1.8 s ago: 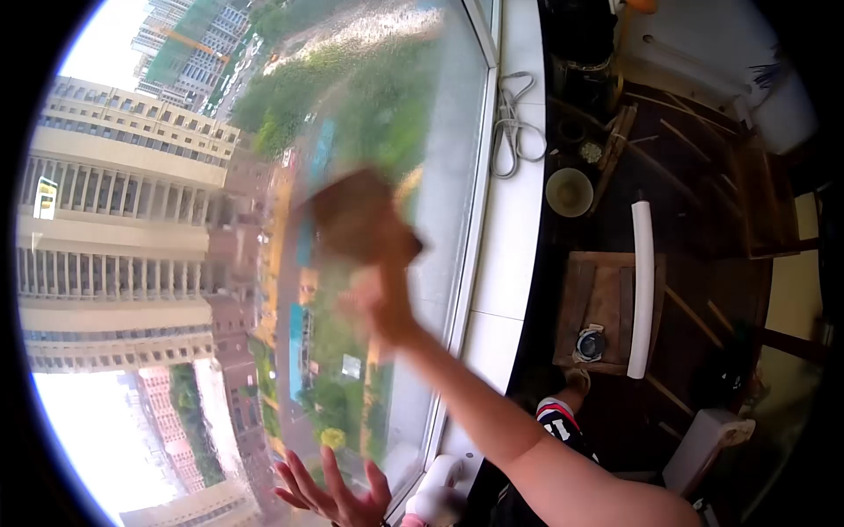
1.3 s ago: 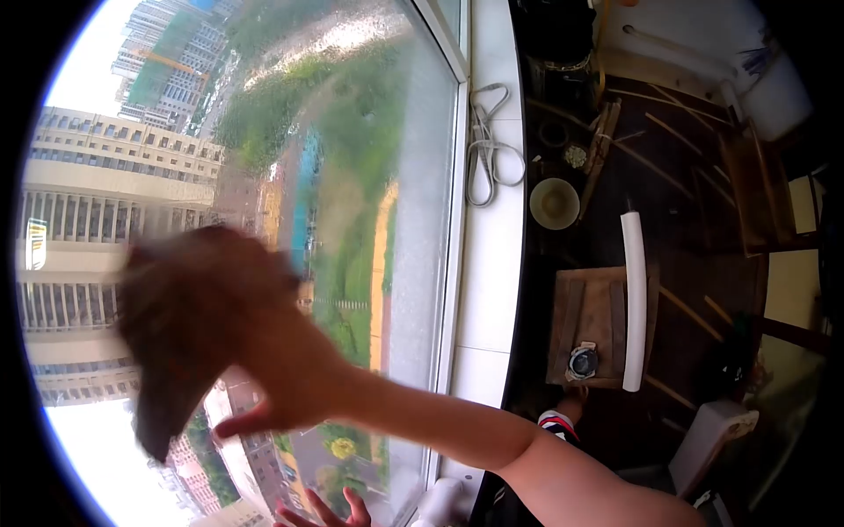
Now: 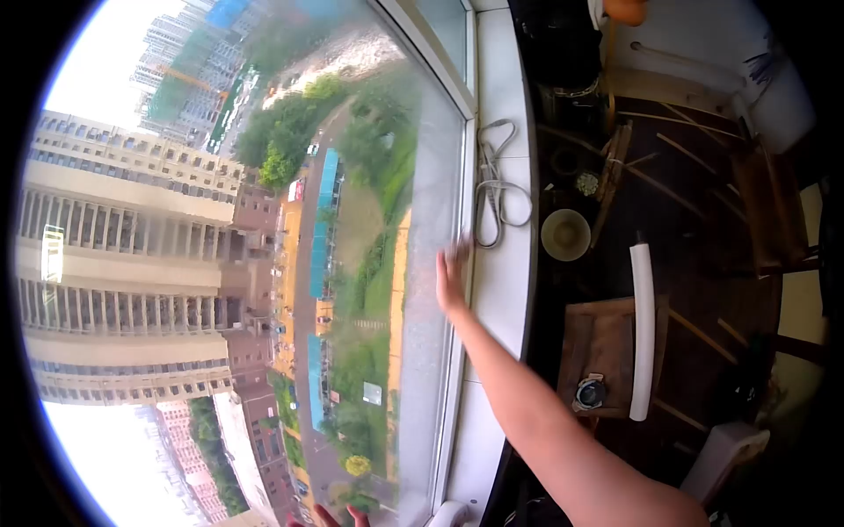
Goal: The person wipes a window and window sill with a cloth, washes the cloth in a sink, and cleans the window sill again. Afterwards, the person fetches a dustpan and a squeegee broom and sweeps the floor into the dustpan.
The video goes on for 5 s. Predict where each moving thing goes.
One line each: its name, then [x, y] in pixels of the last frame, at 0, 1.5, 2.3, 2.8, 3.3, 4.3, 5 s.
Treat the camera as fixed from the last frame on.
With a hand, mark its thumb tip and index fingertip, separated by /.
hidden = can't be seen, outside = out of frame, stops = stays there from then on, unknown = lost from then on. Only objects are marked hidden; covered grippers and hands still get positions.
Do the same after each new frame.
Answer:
grey-brown cleaning cloth: [460, 253] outside [716, 513] [748, 472] [732, 459] [726, 288] [378, 51]
left hand: [356, 509]/[318, 505] outside outside/[693, 522] [729, 507]/[722, 508] [714, 493]/[705, 489] [754, 300]/[740, 293] [266, 132]/[212, 93]
right hand: [425, 260]/[448, 235] outside [731, 507]/[737, 493] [763, 438]/[763, 423] [754, 421]/[753, 408] [713, 242]/[693, 269] [348, 74]/[371, 43]

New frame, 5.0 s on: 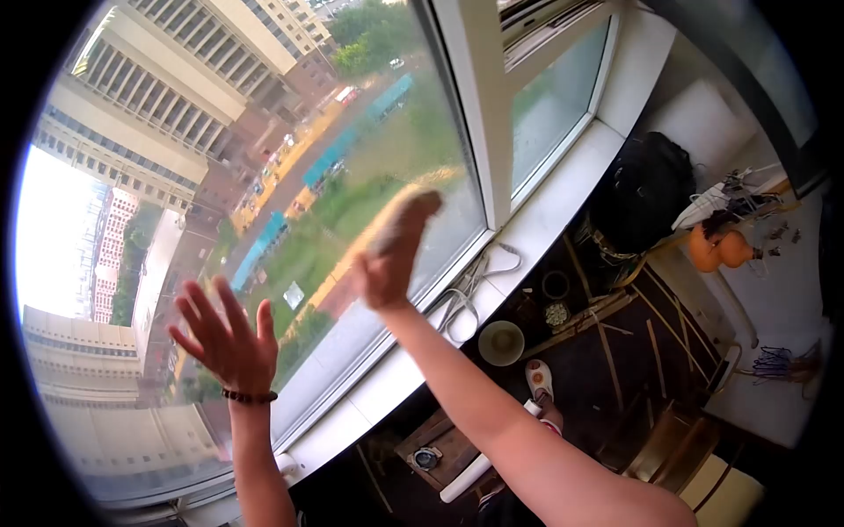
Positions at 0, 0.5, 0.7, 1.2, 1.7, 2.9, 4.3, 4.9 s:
grey-brown cleaning cloth: [409, 224] [388, 144] [452, 169] [445, 257] [478, 223] [423, 329] [319, 436] [301, 455]
left hand: [262, 299]/[217, 272] [263, 301]/[208, 279] [265, 298]/[210, 277] [265, 297]/[209, 277] [265, 295]/[211, 274] [415, 454]/[406, 453] [416, 522]/[415, 521] outside
right hand: [361, 244]/[414, 197] [312, 230]/[375, 126] [418, 205]/[455, 148] [440, 254]/[459, 250] [482, 213]/[479, 213] [429, 341]/[415, 327] [319, 450]/[312, 433] [310, 465]/[298, 455]

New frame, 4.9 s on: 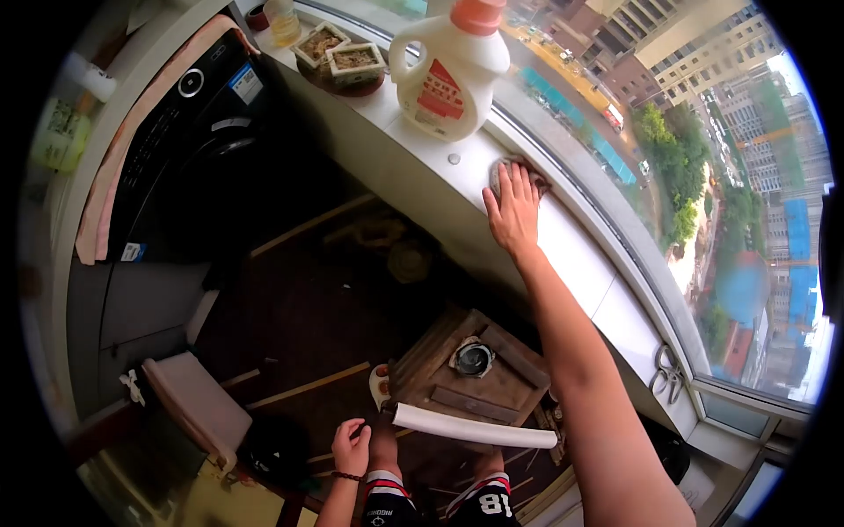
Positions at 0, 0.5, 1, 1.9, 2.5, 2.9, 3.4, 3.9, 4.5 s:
grey-brown cleaning cloth: [518, 179] [405, 374] [632, 508] outside hidden hidden hidden hidden hidden
left hand: [367, 425]/[361, 420] [388, 449]/[383, 440] [623, 512]/[625, 487] unknown
right hand: [487, 193]/[506, 167] [417, 368]/[409, 354] [652, 504]/[656, 485] outside unknown

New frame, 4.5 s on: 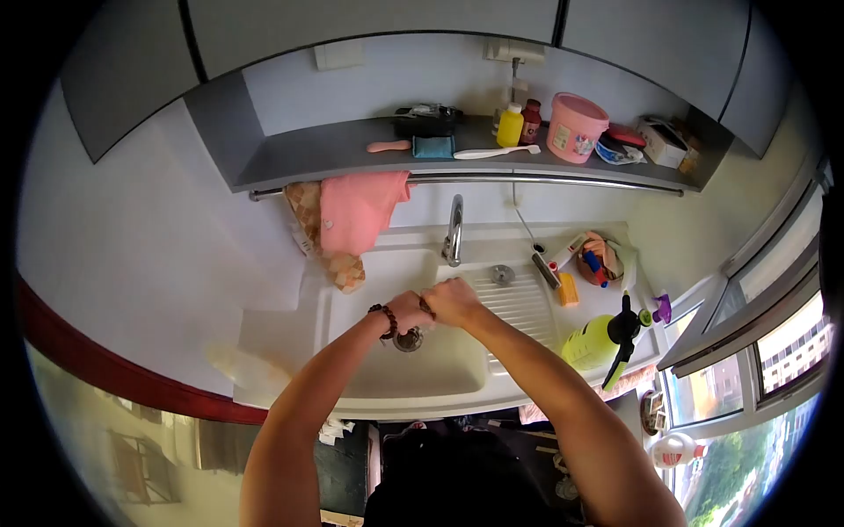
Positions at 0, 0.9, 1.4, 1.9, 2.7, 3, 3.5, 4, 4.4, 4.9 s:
grey-brown cleaning cloth: [426, 307] [431, 307] [435, 315] [427, 324] [446, 299] [452, 311] [450, 307] [448, 304] [447, 300] [441, 306]
left hand: [430, 332]/[425, 325] [427, 311]/[432, 298] [443, 327]/[439, 318] [435, 328]/[427, 329] [452, 301]/[447, 291] [455, 316]/[454, 294] [444, 306]/[440, 295] [443, 304]/[437, 304] [449, 313]/[444, 302] [444, 308]/[453, 285]
right hand: [434, 312]/[435, 305] [421, 314]/[424, 309] [446, 320]/[441, 306] [454, 269]/[452, 250] [452, 285]/[459, 270] [454, 298]/[453, 306] [449, 288]/[443, 295] [442, 293]/[436, 297] [451, 290]/[447, 294] [455, 289]/[441, 289]

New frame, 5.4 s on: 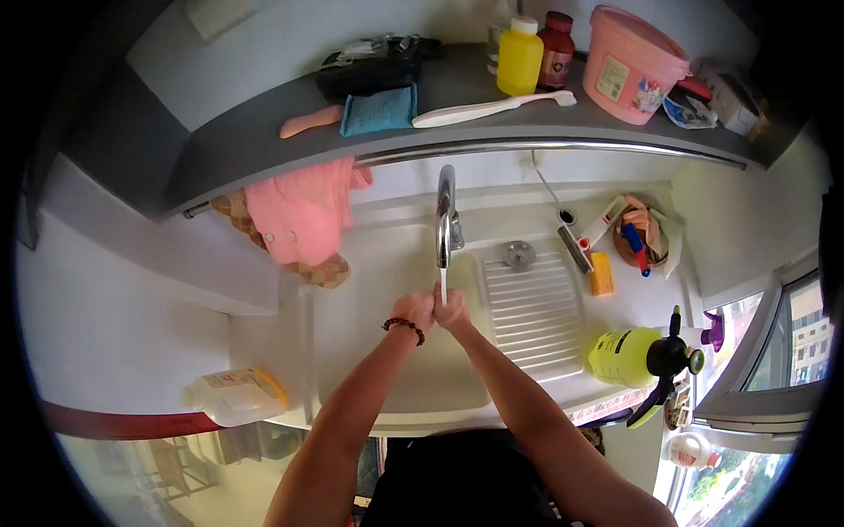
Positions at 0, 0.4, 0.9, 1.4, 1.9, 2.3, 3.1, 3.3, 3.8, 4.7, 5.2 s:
grey-brown cleaning cloth: [433, 309] [428, 313] [429, 322] [396, 326] [399, 332] [414, 340] [419, 326] [419, 329] [408, 326] [424, 315] hidden
left hand: [431, 310]/[428, 298] [436, 318]/[427, 313] [432, 335]/[422, 313] [401, 324]/[403, 315] [374, 333]/[371, 320] [397, 335]/[387, 326] [413, 359]/[414, 343] [427, 360]/[426, 335] [392, 305]/[415, 304] [410, 317]/[415, 299] [433, 343]/[432, 341]
right hand: [435, 288]/[433, 302] [455, 266]/[456, 266] [451, 283]/[447, 270] [435, 343]/[435, 317] [437, 333]/[435, 320] [421, 352]/[417, 323] [427, 314]/[431, 300] [420, 317]/[420, 313] [411, 341]/[417, 329] [430, 308]/[416, 309] [419, 354]/[417, 351]

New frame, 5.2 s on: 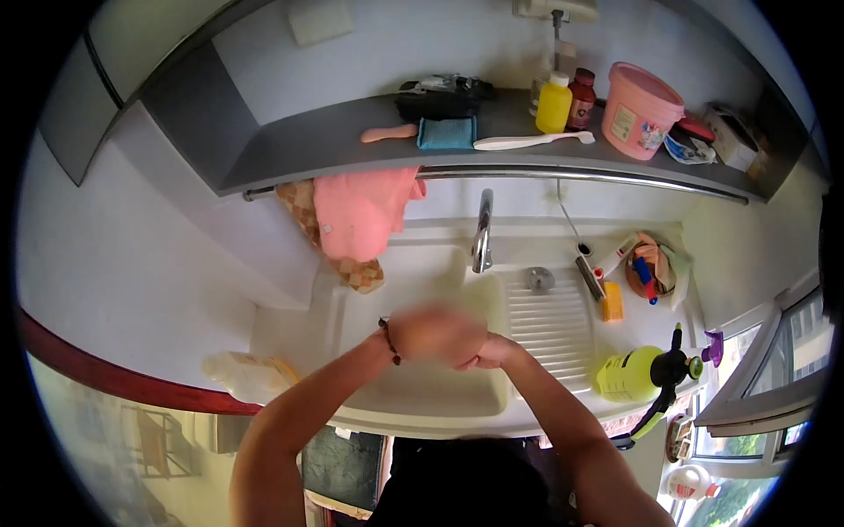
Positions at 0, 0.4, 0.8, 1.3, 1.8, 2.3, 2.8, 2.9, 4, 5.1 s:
grey-brown cleaning cloth: hidden hidden hidden hidden hidden [446, 339] [440, 341] [439, 343] [451, 426] outside
yellow-green pump spray bottle: [638, 373] [638, 373] [638, 373] [638, 373] [638, 373] [638, 373] [638, 373] [638, 373] [639, 376] outside
left hand: [462, 340]/[461, 339] [461, 339]/[465, 336] [440, 328]/[449, 322] [446, 343]/[452, 340] [451, 346]/[456, 338] [442, 335]/[441, 333] [436, 344]/[433, 342] [436, 348]/[432, 344] [455, 414]/[454, 420] outside
right hand: [449, 346]/[448, 344] [428, 340]/[430, 317] [432, 336]/[432, 332] [439, 353]/[443, 341] [436, 376]/[456, 370] [448, 342]/[452, 339] [444, 348]/[449, 343] [443, 350]/[448, 345] [650, 394]/[649, 398] outside

